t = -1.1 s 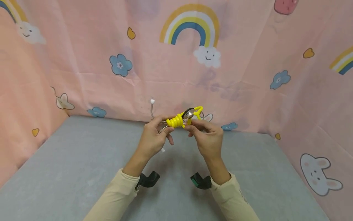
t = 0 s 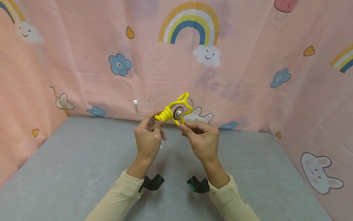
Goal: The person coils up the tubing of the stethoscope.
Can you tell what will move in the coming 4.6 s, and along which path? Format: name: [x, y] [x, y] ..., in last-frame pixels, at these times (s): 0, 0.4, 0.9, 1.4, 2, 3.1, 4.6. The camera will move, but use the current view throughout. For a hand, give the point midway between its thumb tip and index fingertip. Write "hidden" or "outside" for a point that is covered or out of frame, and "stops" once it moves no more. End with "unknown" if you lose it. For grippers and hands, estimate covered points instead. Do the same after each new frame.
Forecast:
stethoscope with yellow tubing: [167, 114] [167, 114] [173, 118] [177, 117] [171, 116] [175, 119] hidden
left hand: [169, 115] [170, 116] [177, 120] [179, 120] [169, 115] [167, 121] unknown
right hand: [186, 124] [187, 123] [193, 120] [198, 118] [201, 114] [198, 120] unknown

